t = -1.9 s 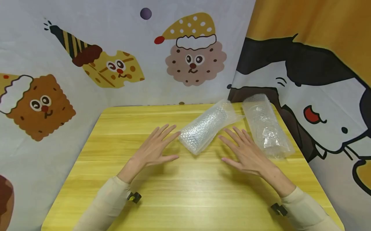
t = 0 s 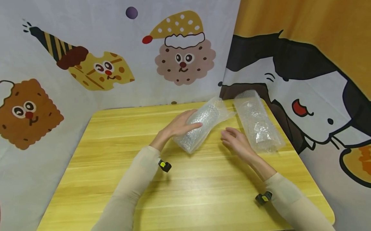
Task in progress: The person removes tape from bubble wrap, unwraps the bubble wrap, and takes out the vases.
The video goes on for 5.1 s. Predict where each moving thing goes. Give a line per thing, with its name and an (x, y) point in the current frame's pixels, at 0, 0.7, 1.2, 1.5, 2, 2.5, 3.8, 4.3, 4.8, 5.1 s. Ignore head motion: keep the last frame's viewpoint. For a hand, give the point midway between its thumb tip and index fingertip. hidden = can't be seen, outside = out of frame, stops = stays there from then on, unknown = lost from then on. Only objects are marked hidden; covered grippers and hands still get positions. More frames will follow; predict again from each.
clear bubble wrap sheet: (202, 124) (202, 124) (200, 124) (200, 124) (200, 124) (199, 131) (188, 148) stops
pale blue ribbed glass vase: (200, 125) (200, 125) (199, 125) (199, 125) (199, 126) (198, 132) (186, 149) stops
left hand: (201, 116) (199, 117) (197, 119) (196, 119) (196, 120) (195, 127) (182, 148) (181, 148) (187, 139) (188, 139)
right hand: (225, 130) (215, 125) (213, 123) (212, 122) (211, 121) (211, 125) (198, 139) stops

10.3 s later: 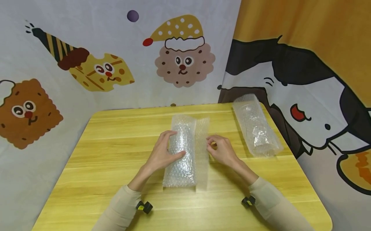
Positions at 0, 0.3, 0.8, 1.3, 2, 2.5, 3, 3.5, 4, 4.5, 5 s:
pale blue ribbed glass vase: (182, 152) (182, 152) (182, 152) (182, 152) (180, 152) (178, 152) (176, 152) (172, 152) (171, 152) (168, 152) (167, 152)
left hand: (182, 143) (182, 143) (182, 143) (181, 143) (179, 143) (175, 144) (170, 144) (164, 146) (162, 144) (172, 140) (169, 140)
right hand: (209, 146) (211, 147) (208, 144) (200, 155) (201, 160) stops

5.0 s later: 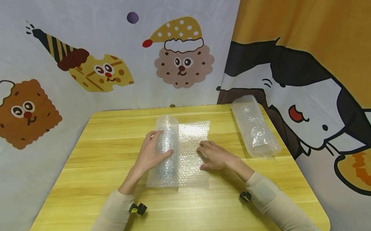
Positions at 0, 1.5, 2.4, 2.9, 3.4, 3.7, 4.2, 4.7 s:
clear bubble wrap sheet: (180, 153) (176, 153) (175, 153) (175, 153) (174, 153) (172, 154) stops
pale blue ribbed glass vase: (166, 152) (160, 154) (157, 154) (156, 154) (155, 154) (152, 154) (150, 154) (146, 154)
left hand: (169, 141) (153, 142) (161, 141) (166, 145) (160, 144) (155, 143) (150, 143) (142, 143)

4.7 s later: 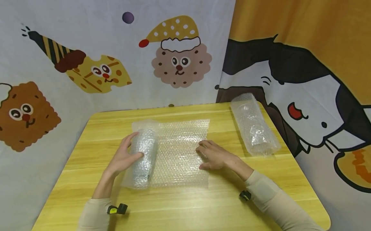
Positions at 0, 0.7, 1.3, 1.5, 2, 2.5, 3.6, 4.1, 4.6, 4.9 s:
clear bubble wrap sheet: (168, 153) (167, 154) (167, 153) (167, 153) (166, 154) (165, 153) (161, 154) (159, 153) (155, 153) (153, 153)
pale blue ribbed glass vase: (144, 155) (142, 155) (141, 155) (141, 155) (141, 155) (137, 155) (131, 156) stops
left hand: (141, 143) (134, 143) (143, 141) (144, 142) (143, 143) (137, 143) (123, 143) (118, 141) (104, 141) (98, 141)

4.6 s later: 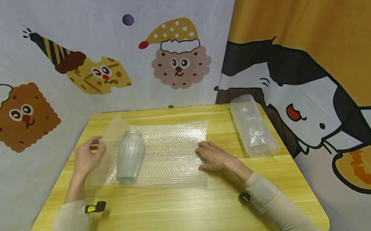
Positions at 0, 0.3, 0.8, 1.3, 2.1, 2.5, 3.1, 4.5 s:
left hand: (103, 141) (98, 142) (108, 147) (114, 151) (111, 144) (112, 137) (127, 138) (135, 137)

